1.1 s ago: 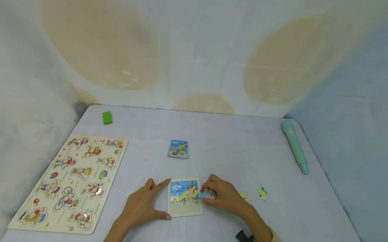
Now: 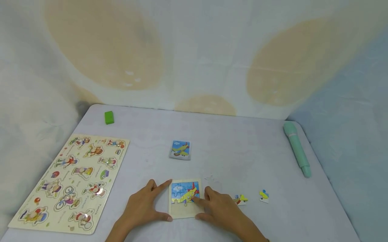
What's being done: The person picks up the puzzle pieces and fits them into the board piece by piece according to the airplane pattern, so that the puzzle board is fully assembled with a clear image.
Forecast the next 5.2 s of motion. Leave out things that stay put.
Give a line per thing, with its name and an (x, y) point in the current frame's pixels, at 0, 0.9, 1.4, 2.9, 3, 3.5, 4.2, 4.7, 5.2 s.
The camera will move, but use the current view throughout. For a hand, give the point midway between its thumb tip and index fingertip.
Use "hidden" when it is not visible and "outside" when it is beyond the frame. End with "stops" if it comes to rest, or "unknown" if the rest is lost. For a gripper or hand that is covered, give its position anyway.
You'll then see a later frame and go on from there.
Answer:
white puzzle piece with red patch: (217, 200) (217, 200) (216, 200) (214, 202) (213, 202) (205, 204) (195, 206) (186, 208) (177, 208)
right hand: (194, 208) (211, 199) (217, 201) (215, 202) (214, 203) (206, 204) (194, 206) (186, 208) (177, 208)

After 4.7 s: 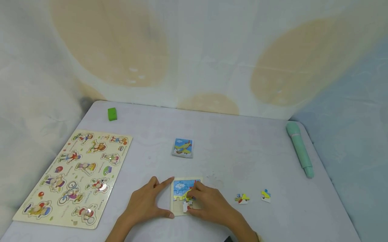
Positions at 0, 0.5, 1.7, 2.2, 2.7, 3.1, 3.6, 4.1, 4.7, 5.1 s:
white puzzle piece with red patch: (187, 206) (179, 205) stops
right hand: (188, 205) (179, 206) (179, 219) (187, 215) (218, 207) (237, 207) (245, 202) stops

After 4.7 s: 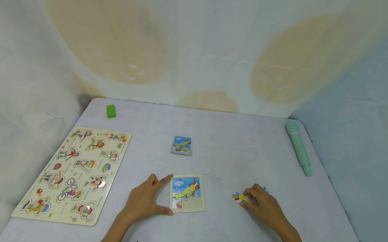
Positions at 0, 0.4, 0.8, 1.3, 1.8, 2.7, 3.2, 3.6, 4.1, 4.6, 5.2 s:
yellow, red and white puzzle piece: (239, 198) (238, 198) (232, 200) (221, 201) (209, 202) (191, 202) (188, 202) stops
right hand: (242, 201) (241, 201) (235, 202) (224, 203) (212, 204) (194, 203) (190, 203) (190, 203) (190, 202) (187, 215) (186, 217)

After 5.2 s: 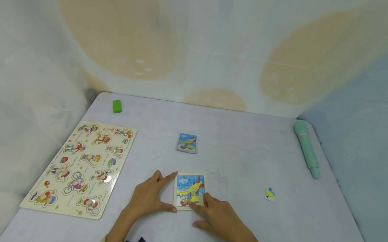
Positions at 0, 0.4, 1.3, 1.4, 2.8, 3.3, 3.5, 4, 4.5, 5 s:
blue, yellow and white puzzle piece: (270, 194) (270, 194) (270, 194) (270, 194) (272, 194) (272, 194) (272, 195) (271, 194) (255, 195) (237, 198)
right hand: (190, 216) (191, 215) (233, 194) (241, 193) (271, 193) (270, 193) (270, 195) (270, 196) (254, 198) (236, 200)

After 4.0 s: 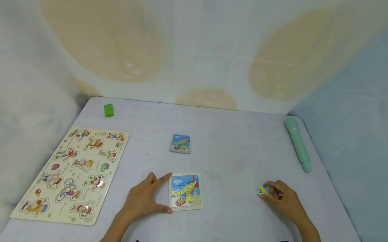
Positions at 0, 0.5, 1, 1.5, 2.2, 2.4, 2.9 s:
blue, yellow and white puzzle piece: (263, 190) (248, 192) (230, 196) (212, 199) (199, 199) (196, 198) (196, 199)
right hand: (263, 192) (248, 194) (230, 197) (211, 201) (199, 200) stops

